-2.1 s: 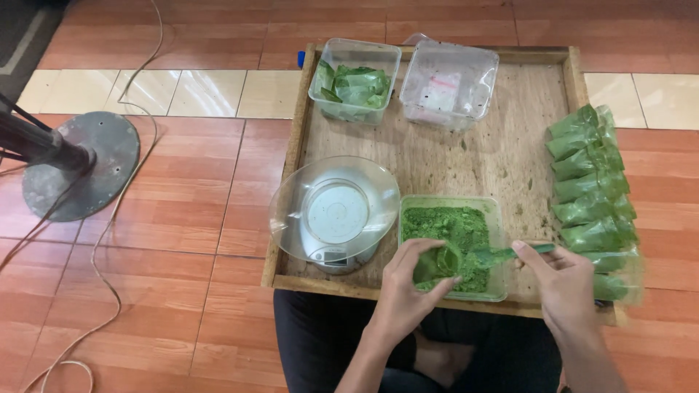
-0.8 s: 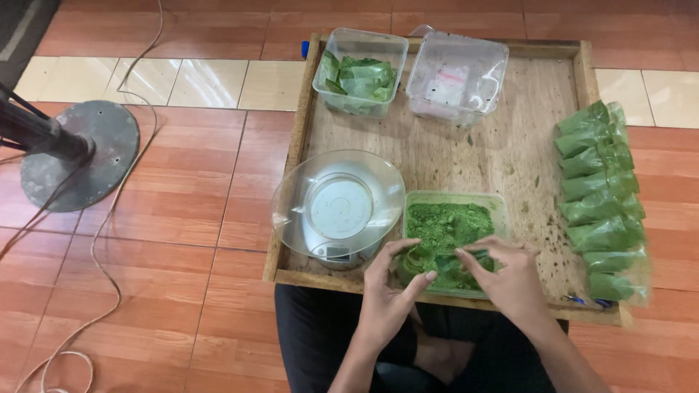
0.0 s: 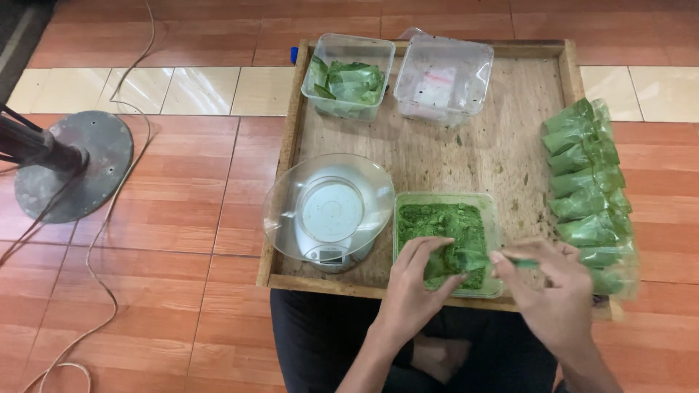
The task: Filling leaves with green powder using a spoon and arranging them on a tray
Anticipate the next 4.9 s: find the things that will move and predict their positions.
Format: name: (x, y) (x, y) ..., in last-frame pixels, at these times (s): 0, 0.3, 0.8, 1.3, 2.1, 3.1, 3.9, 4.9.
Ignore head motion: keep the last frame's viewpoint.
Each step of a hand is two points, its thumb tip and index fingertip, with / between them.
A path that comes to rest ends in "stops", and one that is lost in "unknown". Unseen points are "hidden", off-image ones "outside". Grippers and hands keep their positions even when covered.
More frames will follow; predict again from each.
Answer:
green plastic spoon: (494, 260) (510, 248) (444, 235) (464, 254) (504, 238) (502, 249) (457, 255) (492, 256)
small green leaf pouch: (439, 263) (418, 253) (398, 246) (405, 250) (427, 259) (417, 257) (403, 254) (436, 260)
left hand: (462, 276)/(452, 241) (436, 263)/(428, 239) (409, 254)/(402, 231) (419, 261)/(409, 236) (451, 273)/(436, 239) (439, 266)/(425, 235) (418, 264)/(405, 236) (456, 275)/(446, 238)
right hand: (495, 259)/(497, 257) (512, 247)/(515, 245) (445, 243)/(450, 233) (460, 255)/(461, 254) (515, 232)/(513, 234) (505, 250)/(513, 245) (455, 261)/(459, 255) (490, 256)/(494, 254)

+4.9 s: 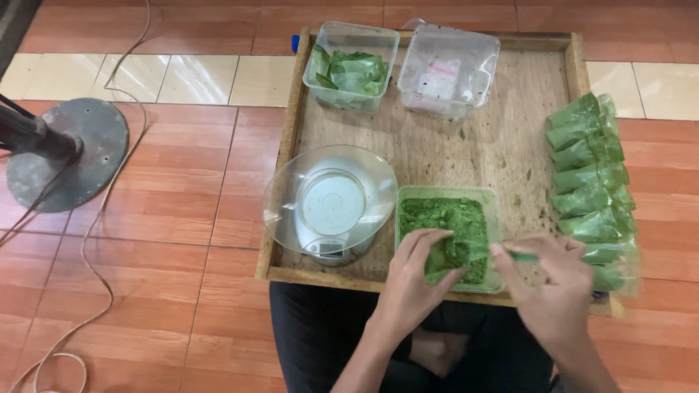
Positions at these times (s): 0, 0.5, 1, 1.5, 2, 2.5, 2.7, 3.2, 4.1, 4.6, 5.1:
green plastic spoon: (496, 252) (448, 248) (448, 248) (435, 238) (425, 253) (440, 258) (476, 224) (445, 222) (425, 215) (436, 215) (435, 224)
small green leaf pouch: (439, 255) (403, 246) (400, 246) (397, 248) (393, 250) (409, 252) (410, 254) (399, 248) (385, 253) (387, 256) (398, 256)
left hand: (459, 270)/(449, 233) (419, 252)/(402, 226) (416, 251)/(399, 225) (412, 254)/(396, 230) (410, 257)/(393, 232) (422, 258)/(408, 235) (429, 261)/(415, 235) (416, 255)/(401, 230) (401, 257)/(386, 233) (405, 258)/(391, 234) (415, 262)/(402, 238)
right hand: (494, 252)/(498, 250) (451, 256)/(451, 247) (452, 255)/(448, 249) (437, 246)/(434, 235) (428, 261)/(422, 249) (448, 263)/(440, 253) (468, 228)/(468, 219) (440, 233)/(441, 221) (425, 222)/(416, 208) (440, 219)/(433, 205) (444, 236)/(430, 219)

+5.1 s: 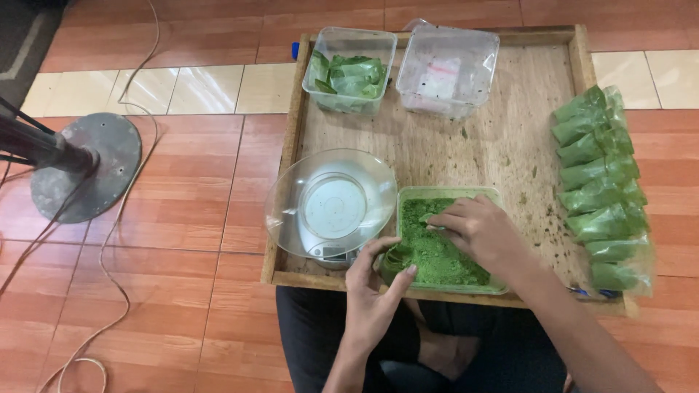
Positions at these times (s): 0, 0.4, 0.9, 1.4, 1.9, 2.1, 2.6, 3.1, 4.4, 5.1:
green plastic spoon: (436, 227) (454, 221) (453, 209) (454, 211) (468, 214) (467, 217) (465, 214) (468, 213) (489, 211) (493, 210)
right hand: (446, 239)/(431, 222) (446, 230)/(443, 217) (452, 204)/(454, 213) (450, 213)/(457, 207) (469, 219)/(475, 212) (470, 218)/(476, 212) (466, 218)/(471, 213) (468, 217)/(473, 213) (488, 217)/(491, 204) (490, 217)/(494, 203)

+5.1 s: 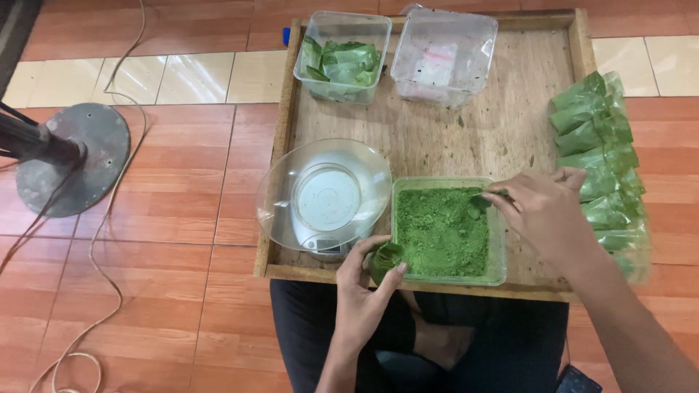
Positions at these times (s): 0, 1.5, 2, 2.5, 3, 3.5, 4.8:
green plastic spoon: (489, 198) (475, 220) (475, 230) (469, 228) (490, 190) (486, 216) (514, 219)
small green leaf pouch: (386, 260) (386, 257) (385, 259) (385, 257) (383, 257) (384, 258) (416, 260)
left hand: (403, 264)/(391, 241) (403, 262)/(391, 238) (402, 262)/(390, 238) (402, 261)/(391, 236) (401, 261)/(389, 237) (401, 261)/(388, 237) (441, 274)/(425, 239)
right hand: (487, 204)/(490, 190) (473, 226)/(478, 215) (474, 231)/(474, 222) (471, 228)/(468, 223) (490, 194)/(492, 182) (488, 221)/(486, 211) (521, 211)/(520, 215)

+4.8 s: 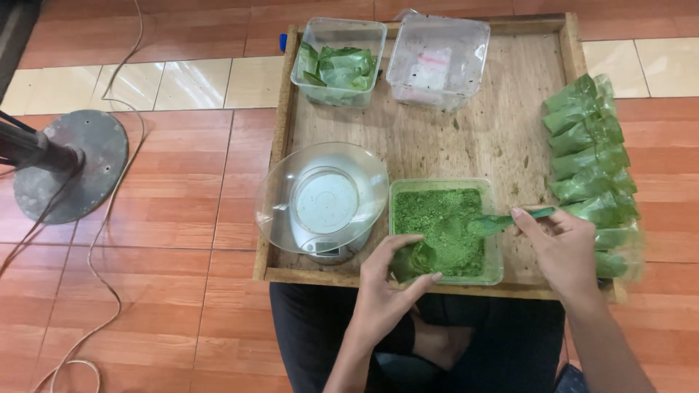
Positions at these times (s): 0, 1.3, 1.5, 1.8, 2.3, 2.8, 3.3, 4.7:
green plastic spoon: (510, 219) (500, 210) (465, 228) (463, 231) (495, 215) (512, 215) (490, 237) (457, 253)
small green leaf pouch: (413, 260) (415, 222) (421, 226) (421, 227) (425, 228) (436, 232) (402, 235) (392, 241)
left hand: (438, 273)/(422, 239) (436, 226)/(420, 201) (446, 232)/(427, 201) (443, 235)/(426, 203) (447, 241)/(434, 207) (452, 247)/(441, 209) (404, 246)/(410, 218) (410, 255)/(393, 221)
right hand: (516, 211)/(516, 216) (500, 207)/(501, 207) (461, 223)/(464, 222) (458, 228)/(459, 224) (498, 206)/(498, 213) (515, 209)/(515, 203) (491, 237)/(497, 234) (457, 254)/(462, 252)

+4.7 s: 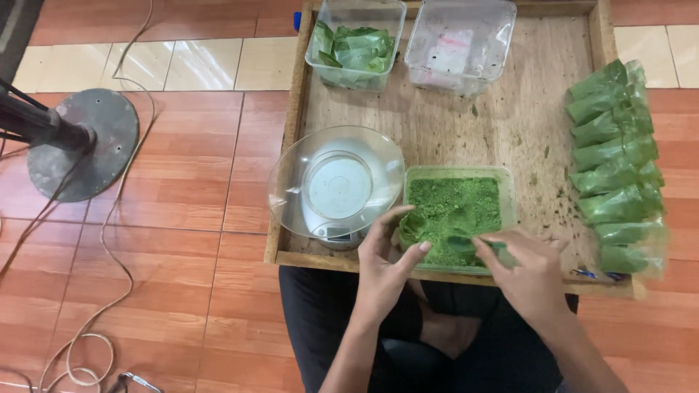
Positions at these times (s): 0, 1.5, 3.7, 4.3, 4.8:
green plastic spoon: (476, 243) (473, 247) (522, 195) (460, 248) (471, 210)
small green leaf pouch: (412, 229) (422, 232) (373, 195) stops
left hand: (429, 243)/(413, 209) (443, 248)/(433, 209) (334, 300)/(346, 281) (355, 304)/(377, 302) (362, 299)/(382, 287)
right hand: (476, 244)/(482, 242) (477, 246)/(478, 245) (534, 207)/(525, 200) (463, 258)/(461, 251) (476, 221)/(472, 213)

